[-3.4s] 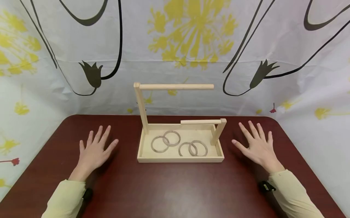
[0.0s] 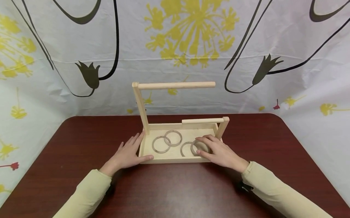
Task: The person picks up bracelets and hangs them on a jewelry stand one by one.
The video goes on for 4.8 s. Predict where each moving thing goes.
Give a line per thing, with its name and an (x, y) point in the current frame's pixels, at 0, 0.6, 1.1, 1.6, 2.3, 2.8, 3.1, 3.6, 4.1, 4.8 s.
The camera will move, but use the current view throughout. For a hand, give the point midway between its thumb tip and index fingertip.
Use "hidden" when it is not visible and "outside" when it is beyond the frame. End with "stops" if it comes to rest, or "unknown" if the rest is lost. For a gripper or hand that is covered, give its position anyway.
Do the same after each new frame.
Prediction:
translucent pale pink bangle: (200, 148) (199, 149) (193, 147) (188, 147) (182, 150) (181, 154) (183, 155) (189, 153) (199, 147) (206, 135)
right hand: (199, 146) (199, 146) (193, 146) (187, 145) (180, 149) (179, 155) (180, 156) (186, 154) (196, 147) (203, 135)

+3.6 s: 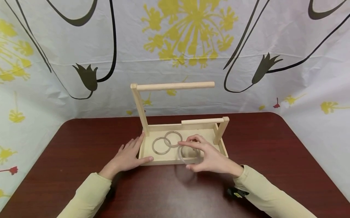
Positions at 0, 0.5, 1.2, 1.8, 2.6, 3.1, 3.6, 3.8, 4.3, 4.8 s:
translucent pale pink bangle: (189, 154) (199, 148) (206, 136) (210, 121) (216, 101) (215, 95) (210, 90) (205, 92) (196, 91) (191, 91)
right hand: (186, 155) (196, 148) (203, 136) (208, 120) (214, 99) (214, 92) (208, 88) (204, 89) (198, 90) (193, 89)

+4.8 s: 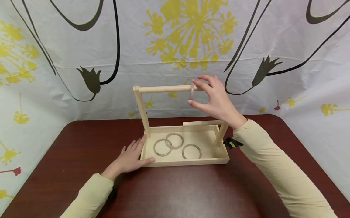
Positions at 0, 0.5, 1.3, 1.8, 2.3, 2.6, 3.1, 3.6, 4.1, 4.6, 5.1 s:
translucent pale pink bangle: (192, 93) (189, 93) (174, 93) (161, 94) (148, 95) (143, 96) stops
right hand: (194, 91) (190, 91) (176, 92) (163, 94) (150, 95) (145, 95) (151, 95) (159, 100) (161, 114) (163, 123) (163, 135)

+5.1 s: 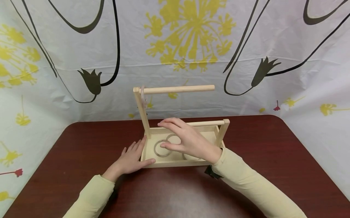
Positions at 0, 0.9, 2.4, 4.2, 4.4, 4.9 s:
translucent grayish pink bangle: (191, 154) (191, 154) (191, 154) (189, 149) (188, 149) (185, 149)
right hand: (162, 136) (168, 148) (187, 152) (187, 149) (186, 148) (183, 148)

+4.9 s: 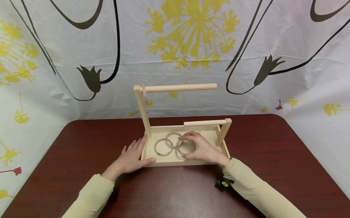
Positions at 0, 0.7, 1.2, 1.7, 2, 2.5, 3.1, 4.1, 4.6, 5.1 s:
translucent grayish pink bangle: (186, 148) (185, 151) (187, 153) (193, 155) (200, 151) (214, 146) (224, 138) (228, 121) (230, 112) (231, 102)
right hand: (184, 148) (183, 151) (185, 154) (190, 155) (197, 153) (211, 146) (221, 138) (226, 119) (227, 111) (229, 101)

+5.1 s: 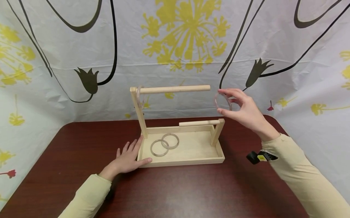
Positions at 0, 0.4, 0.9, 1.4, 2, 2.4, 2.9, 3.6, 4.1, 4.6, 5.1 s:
translucent grayish pink bangle: (223, 102) (218, 94) (205, 93) (196, 93) (190, 93) (187, 94) (180, 94) (168, 95) (159, 95) (154, 96) (154, 96)
right hand: (222, 101) (217, 93) (204, 90) (197, 91) (193, 91) (189, 91) (182, 92) (170, 93) (161, 93) (155, 93) (161, 95)

